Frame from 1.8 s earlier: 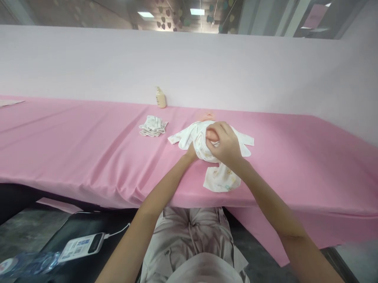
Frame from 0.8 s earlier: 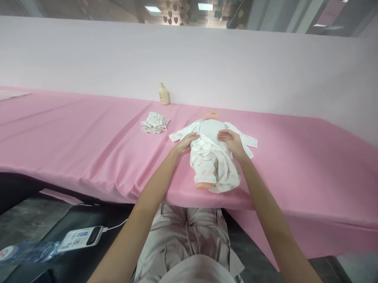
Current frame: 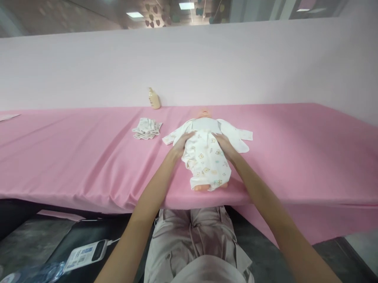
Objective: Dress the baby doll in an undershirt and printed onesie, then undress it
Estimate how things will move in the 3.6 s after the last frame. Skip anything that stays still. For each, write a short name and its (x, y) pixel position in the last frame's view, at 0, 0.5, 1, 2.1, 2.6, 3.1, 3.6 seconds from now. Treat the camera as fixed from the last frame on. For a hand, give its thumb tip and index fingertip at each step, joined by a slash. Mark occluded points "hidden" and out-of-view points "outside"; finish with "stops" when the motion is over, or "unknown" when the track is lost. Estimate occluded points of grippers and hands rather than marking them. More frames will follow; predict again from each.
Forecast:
left hand: (195, 134)/(199, 135) (203, 147)/(204, 144) (202, 144)/(206, 145) (203, 141)/(206, 140) (199, 137)/(202, 135) (200, 148)/(205, 147) (201, 150)/(206, 146)

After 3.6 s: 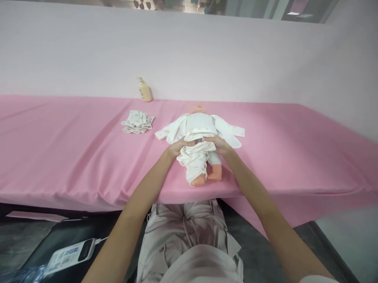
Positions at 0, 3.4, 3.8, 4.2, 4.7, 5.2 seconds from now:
printed white baby pants: (196, 157) (202, 155) (202, 153) (208, 151) (206, 157) (205, 159)
left hand: (196, 145)/(201, 141) (207, 143)/(205, 141) (206, 144)/(199, 141) (225, 171)/(223, 168) (202, 133)/(202, 142) (204, 146)/(206, 144)
right hand: (202, 139)/(201, 138) (204, 139)/(205, 136) (213, 129)/(211, 135) (217, 128)/(224, 136) (212, 140)/(215, 139) (209, 147)/(208, 144)

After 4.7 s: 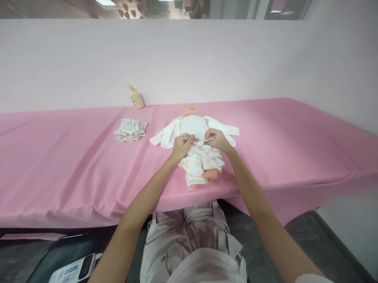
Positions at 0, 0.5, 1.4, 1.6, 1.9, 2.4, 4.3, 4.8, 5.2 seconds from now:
printed white baby pants: (200, 160) (200, 161) (200, 157) (200, 159) (200, 159) (201, 158) (200, 150) (209, 154) (203, 155)
left hand: (194, 136)/(195, 145) (198, 148)/(200, 146) (189, 143)/(184, 147) (194, 143)/(190, 146) (195, 144)/(191, 147) (182, 138)/(177, 143) (180, 128)/(189, 130) (185, 130)/(192, 129) (185, 130)/(186, 135)
right hand: (205, 142)/(208, 140) (202, 149)/(201, 146) (206, 141)/(209, 140) (201, 142)/(204, 143) (203, 139)/(209, 143) (208, 139)/(213, 142) unknown

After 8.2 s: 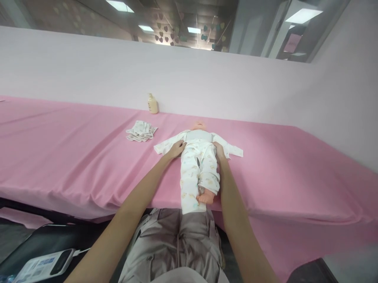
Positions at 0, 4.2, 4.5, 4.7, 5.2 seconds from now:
baby doll: (199, 149) (195, 144) (193, 147) stops
printed white baby pants: (199, 169) (188, 162) (183, 167) (182, 168) (187, 159)
left hand: (187, 144)/(183, 148) (188, 139)/(188, 137) (184, 140)/(181, 142) (183, 142)/(179, 143) (185, 133)/(183, 135)

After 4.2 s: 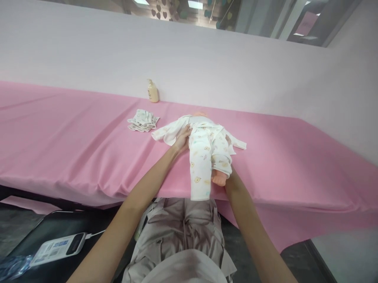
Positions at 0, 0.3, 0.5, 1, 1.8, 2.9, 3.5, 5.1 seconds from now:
baby doll: (204, 135) (200, 138) (197, 139) stops
printed white baby pants: (208, 153) (200, 158) (197, 160) (197, 152) (195, 161) stops
left hand: (194, 130)/(194, 128) (189, 130)/(186, 133) (188, 133)/(184, 134) (189, 124)/(187, 125) (178, 118)/(176, 120) (198, 127)/(201, 127) (199, 130)/(198, 129) (198, 119)/(198, 121)

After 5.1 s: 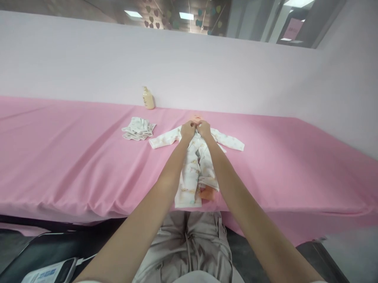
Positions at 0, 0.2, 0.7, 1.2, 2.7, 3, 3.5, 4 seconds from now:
left hand: (196, 124)/(196, 126) (193, 124)/(194, 126) (193, 129)/(194, 125) (194, 141)/(197, 137) (199, 131)/(201, 131) (197, 132)/(198, 131) stops
right hand: (197, 125)/(196, 126) (196, 126)/(195, 126) (197, 126)/(197, 127) (201, 135)/(198, 133) (204, 132)/(201, 131) (203, 132)/(198, 133) stops

